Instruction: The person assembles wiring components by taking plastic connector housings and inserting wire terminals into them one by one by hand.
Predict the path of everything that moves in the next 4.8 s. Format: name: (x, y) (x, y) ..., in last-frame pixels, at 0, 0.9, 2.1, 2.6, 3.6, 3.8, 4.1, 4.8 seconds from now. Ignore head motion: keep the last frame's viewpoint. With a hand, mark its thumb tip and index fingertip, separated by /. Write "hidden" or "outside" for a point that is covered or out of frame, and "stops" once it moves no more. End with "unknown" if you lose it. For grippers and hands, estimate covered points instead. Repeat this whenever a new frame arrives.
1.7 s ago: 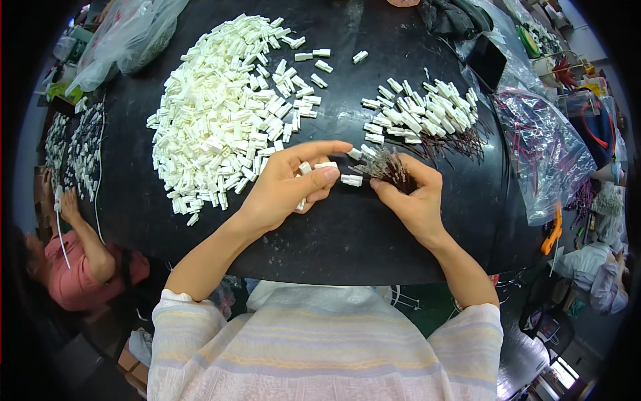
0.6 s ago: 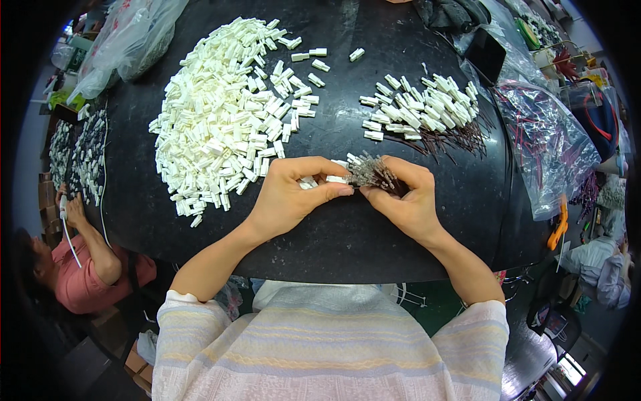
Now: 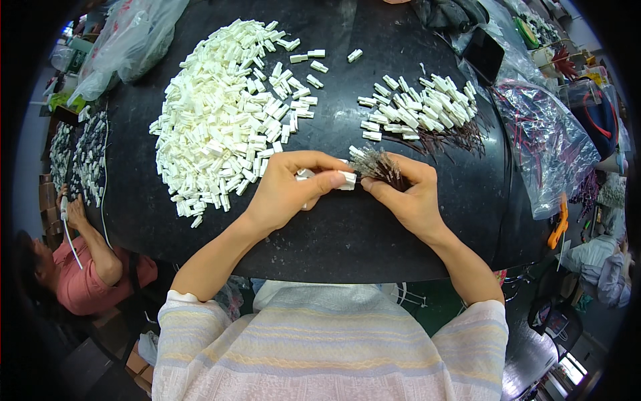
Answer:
bundle of brown wires with metal terminals: (382, 168) (501, 102) (397, 164) (397, 166) (405, 155) (405, 153) (404, 155) (397, 166)
handful of white connector housings: (303, 177) (302, 174) (303, 176) (306, 178) (307, 198) (309, 193) (305, 198) (305, 198)
white connector housing: hidden hidden (341, 172) (345, 181) (360, 163) (362, 157) (361, 158) (352, 163)
left hand: (339, 178)/(347, 173) (308, 148)/(335, 140) (337, 179)/(342, 168) (341, 187)/(344, 179) (332, 170)/(352, 173) (328, 159)/(352, 164) (332, 166)/(351, 166) (334, 176)/(340, 171)
right hand: (370, 183)/(375, 177) (492, 103)/(489, 95) (375, 183)/(380, 183) (374, 186)/(378, 184) (382, 171)/(386, 169) (384, 171)/(387, 168) (381, 175)/(384, 165) (373, 182)/(378, 175)

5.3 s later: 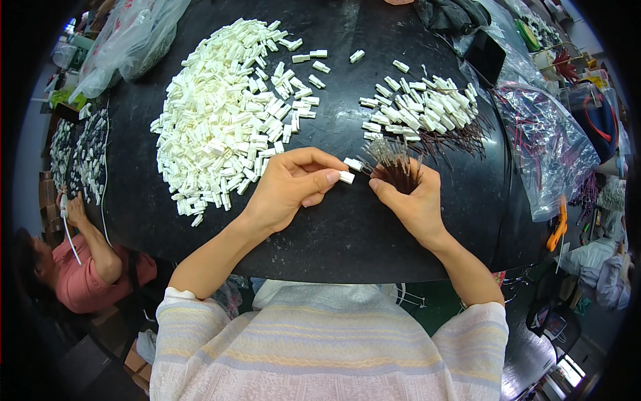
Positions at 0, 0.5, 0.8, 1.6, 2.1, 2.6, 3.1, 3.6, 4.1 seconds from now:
bundle of brown wires with metal terminals: (396, 166) (384, 170) (381, 171) (396, 168) (398, 160) (398, 163) (382, 170) stops
white connector housing: (354, 163) hidden hidden (351, 163) (361, 156) (356, 160) (349, 154) (354, 147) (346, 157)
left hand: (336, 172)/(343, 169) (331, 167)/(339, 161) (335, 173)/(342, 165) (337, 184)/(344, 173) (327, 157)/(349, 162) (328, 161)/(342, 162) (337, 172)/(343, 163) (342, 185)/(345, 175) (338, 181)/(340, 174)

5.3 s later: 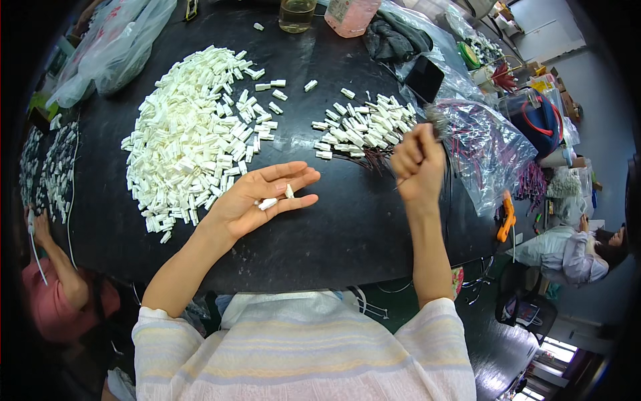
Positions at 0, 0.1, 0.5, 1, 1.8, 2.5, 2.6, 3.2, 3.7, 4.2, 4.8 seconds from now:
bundle of brown wires with metal terminals: (435, 122) (411, 130) (363, 133) (410, 132) (361, 159) (339, 180) (338, 181) (417, 133) (352, 169) (351, 171) (336, 181)
handful of white connector housings: (276, 198) (280, 202) (298, 222) (281, 198) hidden hidden hidden hidden hidden hidden hidden
white connector housing: hidden hidden hidden hidden hidden hidden hidden (275, 187) (294, 186) (298, 191) (298, 193)
left hand: (287, 187)/(304, 168) (290, 188)/(307, 169) (316, 202)/(322, 211) (297, 186)/(316, 183) (295, 177)/(312, 175) (302, 193)/(305, 195) (302, 195)/(304, 196) (270, 174)/(296, 163) (290, 186)/(299, 174) (298, 192)/(301, 169) (297, 193)/(304, 165)
right hand: (435, 125)/(422, 134) (411, 129)/(398, 141) (349, 132)/(341, 155) (392, 134)/(394, 135) (345, 174)/(346, 170) (322, 199)/(328, 197) (321, 199)/(326, 199) (392, 141)/(389, 140) (328, 184)/(329, 183) (328, 184)/(328, 185) (320, 193)/(320, 189)

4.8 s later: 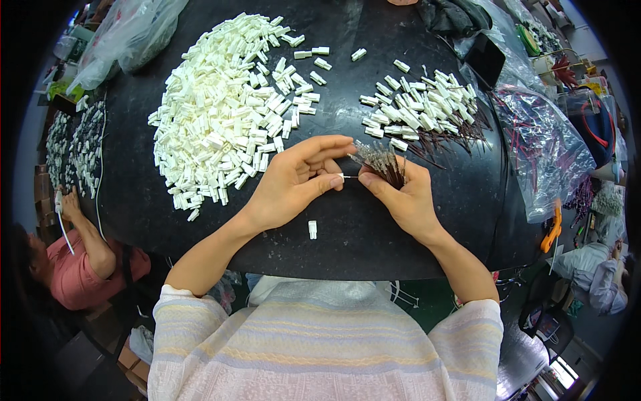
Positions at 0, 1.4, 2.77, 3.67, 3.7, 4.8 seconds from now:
bundle of brown wires with metal terminals: (385, 165) (385, 161) (476, 115) (391, 164) (388, 162) (400, 147)
left hand: (339, 177)/(349, 145) (340, 172)/(343, 169) (429, 89)/(460, 108) (355, 72)/(366, 50) (353, 70)/(364, 50) (300, 109)/(292, 96)
right hand: (365, 178)/(365, 173) (382, 165)/(383, 158) (459, 105)/(441, 125) (370, 161)/(367, 172) (369, 161)/(366, 172) (377, 152)/(378, 153)

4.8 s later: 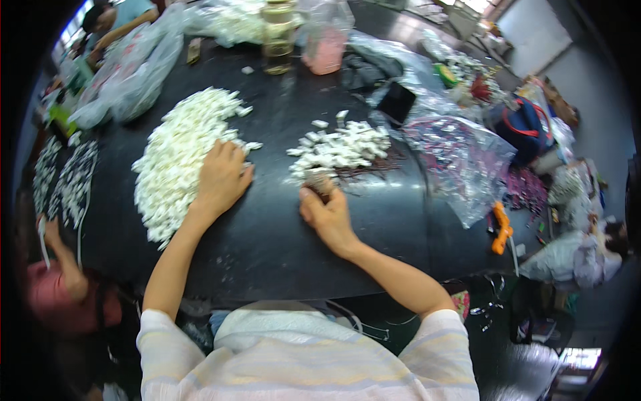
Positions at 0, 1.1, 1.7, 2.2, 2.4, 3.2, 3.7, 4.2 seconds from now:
bundle of brown wires with metal terminals: (319, 185) (297, 188) (302, 185) (344, 180) (329, 186) (336, 184) (337, 188) (327, 197)
handful of white connector housings: hidden hidden hidden (274, 191) (267, 205) (266, 194) (263, 200) (263, 204)
left hand: (246, 168)/(240, 157) (197, 130)/(196, 138) (154, 116)/(162, 112) (275, 176)/(294, 183) (270, 193)/(290, 193) (258, 186)/(281, 177) (267, 195)/(278, 191) (272, 191)/(280, 194)
right hand: (301, 192)/(303, 193) (285, 190)/(291, 186) (288, 192)/(291, 188) (324, 185)/(323, 188) (311, 193)/(309, 194) (316, 194)/(318, 196) (314, 197)/(316, 200) (302, 211)/(307, 209)

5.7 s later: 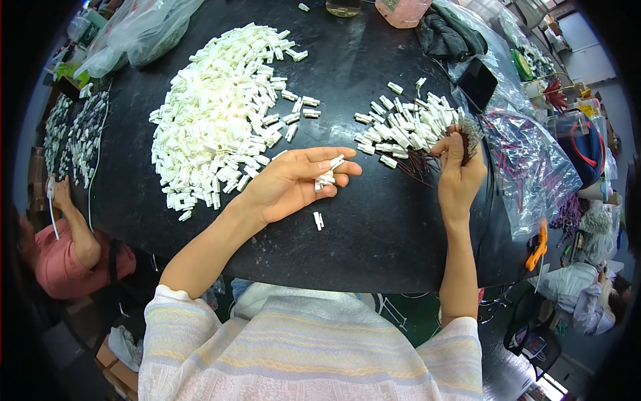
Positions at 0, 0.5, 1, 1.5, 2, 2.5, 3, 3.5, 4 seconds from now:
bundle of brown wires with metal terminals: (466, 138) (494, 138) (433, 160) (398, 175) (374, 185) (500, 141) (386, 182) (401, 182) (388, 190)
handful of white connector housings: (327, 175) (321, 183) (314, 184) (315, 185) (316, 182) (305, 185) (292, 189) (310, 177) (311, 183)
white connector housing: (319, 221) (319, 221) (319, 221) (319, 221) (319, 221) (320, 219) (332, 170) (341, 185) (344, 193)
left hand: (329, 160)/(351, 157) (333, 168)/(340, 156) (333, 164)/(339, 159) (337, 170)/(340, 158) (340, 190)/(340, 184) (316, 221)/(325, 205) (325, 170)/(333, 170) (340, 187)/(339, 180) (342, 196)/(340, 196)
right hand: (454, 134)/(448, 130) (486, 131)/(479, 121) (410, 157)/(407, 154) (373, 179)/(382, 179) (364, 188)/(363, 179) (489, 126)/(490, 113) (369, 189)/(366, 182) (366, 192)/(372, 197) (358, 202)/(364, 203)

